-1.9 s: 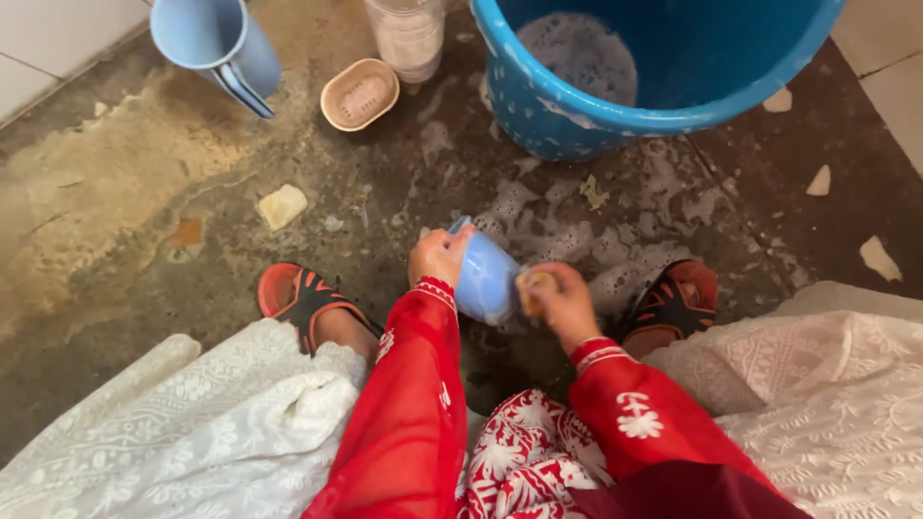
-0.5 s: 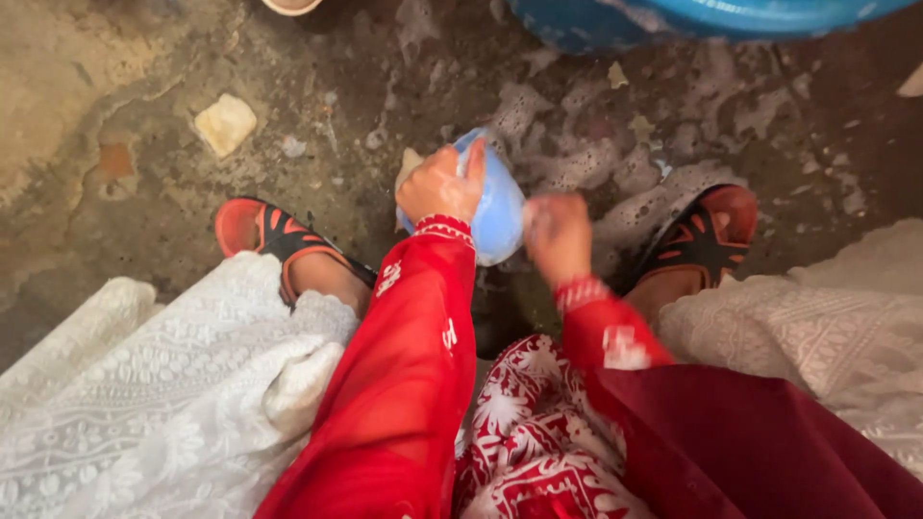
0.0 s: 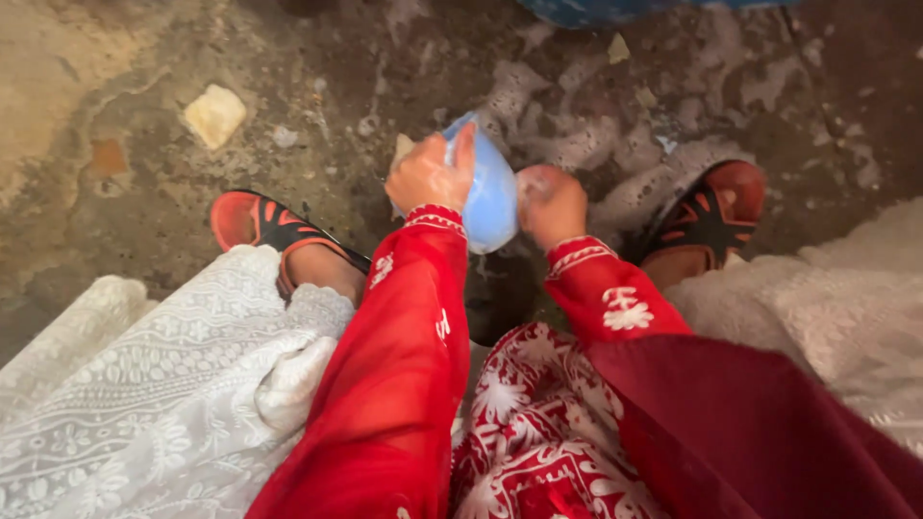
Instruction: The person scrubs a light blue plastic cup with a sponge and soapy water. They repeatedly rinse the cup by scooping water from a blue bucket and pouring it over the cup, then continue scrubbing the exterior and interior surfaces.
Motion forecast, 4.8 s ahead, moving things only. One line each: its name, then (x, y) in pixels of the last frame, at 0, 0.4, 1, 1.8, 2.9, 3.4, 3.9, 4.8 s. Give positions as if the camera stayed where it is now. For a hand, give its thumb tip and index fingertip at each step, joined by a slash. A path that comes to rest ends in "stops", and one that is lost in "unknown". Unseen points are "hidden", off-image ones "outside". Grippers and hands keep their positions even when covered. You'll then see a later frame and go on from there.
light blue plastic mug: (477, 186) (484, 191) (498, 160) (464, 196) (445, 189) (445, 191) (442, 191) (455, 147)
yellow-brown sponge: hidden (528, 208) (571, 202) hidden hidden hidden hidden (495, 184)
left hand: (470, 127)/(443, 157) (472, 134)/(442, 161) (478, 183)/(468, 177) (425, 166)/(409, 185) (398, 149)/(397, 183) (398, 149)/(399, 183) (399, 149)/(398, 181) (453, 134)/(434, 167)
right hand: (533, 192)/(523, 184) (535, 208)/(523, 201) (572, 180)/(568, 161) (506, 221)/(511, 211) (481, 156)/(482, 158) (485, 162)/(476, 161) (483, 166)/(475, 162) (494, 183)/(504, 167)

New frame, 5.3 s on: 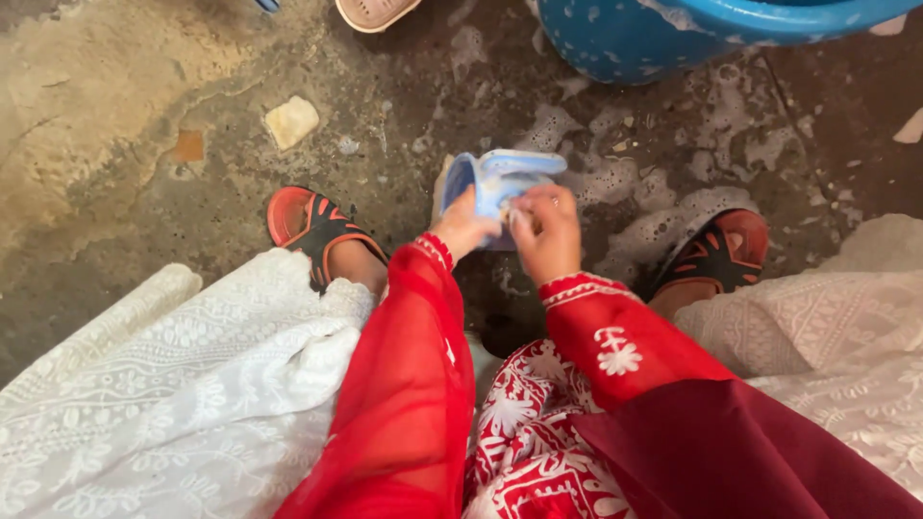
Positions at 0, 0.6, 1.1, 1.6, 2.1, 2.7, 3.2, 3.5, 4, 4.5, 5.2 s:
yellow-brown sponge: (513, 215) (544, 224) (517, 226) (506, 236) (531, 230) (564, 223) (572, 233) (518, 227) (502, 230) (520, 208) (534, 216)
left hand: (497, 225)/(498, 192) (471, 177)/(464, 176) (476, 168)/(439, 168) (475, 173)/(443, 176) (474, 173)/(437, 169) (480, 168)/(452, 179) (480, 170)/(451, 183) (481, 172)/(452, 188) (485, 174)/(455, 187) (487, 173)/(458, 183) (492, 179)/(462, 187)
right hand: (519, 219)/(521, 211) (557, 210)/(558, 210) (525, 232)/(527, 222) (517, 236)/(515, 227) (509, 248)/(505, 242) (590, 235)/(561, 215) (592, 202)/(579, 205) (511, 234)/(535, 212) (494, 236)/(515, 222) (516, 215)/(529, 203) (528, 205)/(536, 194)

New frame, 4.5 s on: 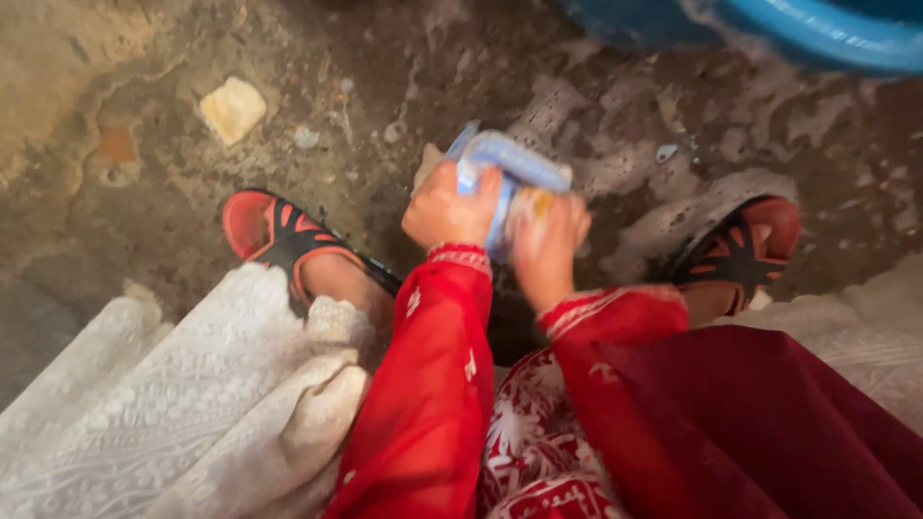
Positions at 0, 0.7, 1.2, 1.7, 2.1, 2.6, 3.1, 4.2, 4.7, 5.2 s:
light blue plastic mug: (498, 195) (506, 210) (508, 194) (504, 192) (496, 198) (533, 186) (513, 197) (506, 204) (506, 220) (500, 224)
yellow-brown sponge: (532, 206) (545, 204) (528, 230) (534, 223) (566, 208) (608, 188) (602, 217) (549, 181) (543, 191) (541, 234)
left hand: (493, 167)/(458, 180) (499, 177)/(464, 188) (503, 170)/(468, 177) (501, 171)/(467, 181) (491, 176)/(460, 181) (488, 192)/(493, 171) (475, 157)/(464, 167) (480, 159)/(465, 171) (501, 153)/(475, 183) (509, 161)/(474, 188)
right hand: (528, 214)/(543, 202) (539, 192)/(548, 178) (519, 237)/(543, 216) (528, 227)/(551, 204) (527, 213)/(553, 186) (617, 160)/(612, 153) (608, 195)/(624, 179) (553, 170)/(566, 147) (548, 187)/(552, 176) (549, 229)/(564, 210)

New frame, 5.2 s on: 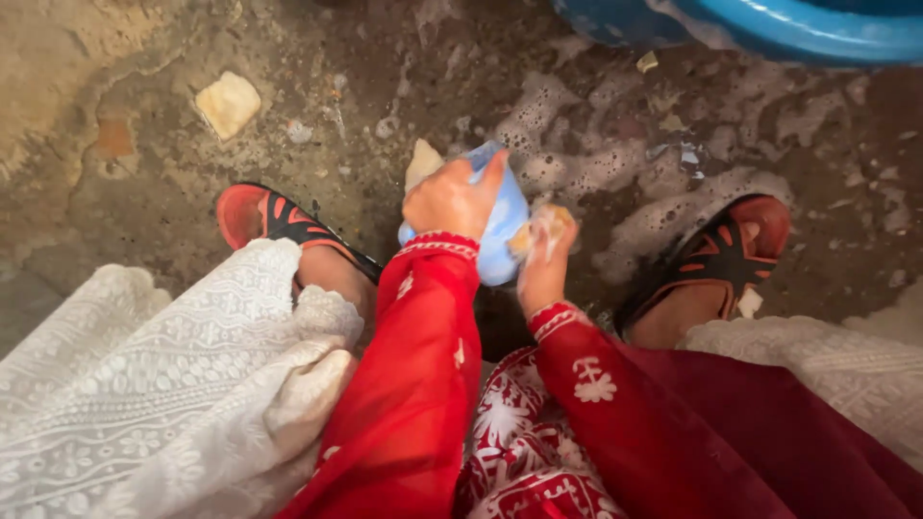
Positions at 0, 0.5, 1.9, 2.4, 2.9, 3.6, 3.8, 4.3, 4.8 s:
light blue plastic mug: (493, 216) (490, 215) (491, 222) (491, 219) (493, 199) (480, 180) (472, 203) (477, 199) (473, 191)
yellow-brown sponge: (537, 231) (521, 245) (536, 237) (540, 228) (552, 197) (560, 173) (545, 205) (544, 185) (530, 215)
left hand: (502, 154)/(468, 181) (494, 157)/(460, 180) (506, 156)/(465, 179) (503, 153)/(467, 179) (487, 141)/(448, 172) (456, 122)/(431, 154) (462, 143)/(429, 172) (473, 133)/(440, 168) (470, 131)/(436, 165)
right hand: (544, 226)/(558, 208) (521, 248)/(548, 231) (533, 234)/(541, 223) (536, 230)/(540, 218) (562, 199)/(549, 193) (559, 175)/(567, 153) (557, 194)/(566, 178) (529, 198)/(552, 175) (508, 222)/(542, 202)

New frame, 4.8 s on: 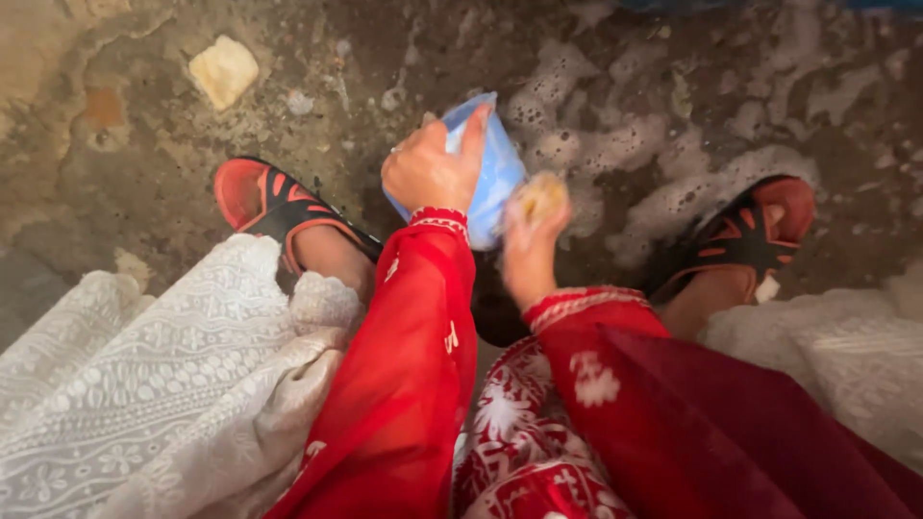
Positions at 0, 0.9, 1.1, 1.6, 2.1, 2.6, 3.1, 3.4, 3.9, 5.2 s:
light blue plastic mug: (483, 173) (474, 175) (491, 157) (524, 139) (536, 135) (522, 102) (668, 138) (679, 168) (710, 135) (707, 214)
yellow-brown sponge: (539, 199) (520, 135) (553, 129) (639, 143) (641, 138) (590, 182) (669, 252) (831, 257) (734, 250) (850, 261)
left hand: (481, 108)/(444, 144) (474, 114)/(442, 146) (467, 88)/(442, 124) (441, 109)/(467, 115) (547, 155)/(554, 122) (429, 132)/(481, 90) (623, 211)/(622, 132) (622, 243)/(640, 154) (635, 230)/(640, 204) (649, 307)/(700, 209)
right hand: (517, 206)/(553, 186) (508, 147)/(529, 126) (549, 129)/(548, 115) (638, 147)/(650, 110) (661, 126)/(659, 100) (556, 200)/(585, 155) (646, 270)/(699, 214) (767, 265)/(854, 231) (673, 248)/(724, 231) (787, 228)/(794, 204)

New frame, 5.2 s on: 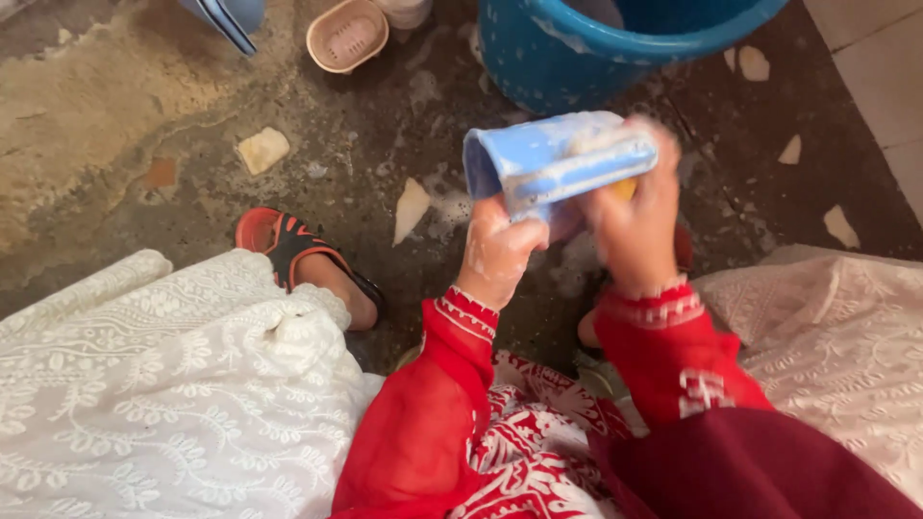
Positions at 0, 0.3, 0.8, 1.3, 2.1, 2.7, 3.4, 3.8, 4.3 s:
light blue plastic mug: (548, 164) (534, 172) (528, 149) (527, 172) (524, 184) (503, 191) (495, 239) (493, 234) (509, 236)
yellow-brown sponge: (617, 176) (609, 122) (568, 176) (619, 155) (621, 157) (642, 182) (527, 224) (497, 251) (545, 244)
left hand: (533, 228)/(546, 167) (541, 220)/(558, 205) (526, 224)/(538, 191) (527, 229)/(535, 191) (534, 225)/(529, 230) (438, 214)/(441, 203) (470, 217)/(449, 218) (459, 221)/(451, 201) (455, 224)/(455, 218)
right hand: (583, 162)/(584, 152) (578, 124)/(585, 112) (552, 167)/(566, 124) (606, 153)/(617, 134) (594, 146)/(614, 138) (657, 158)/(652, 151) (518, 219)/(523, 208) (497, 261)/(504, 241) (526, 232)/(540, 237)

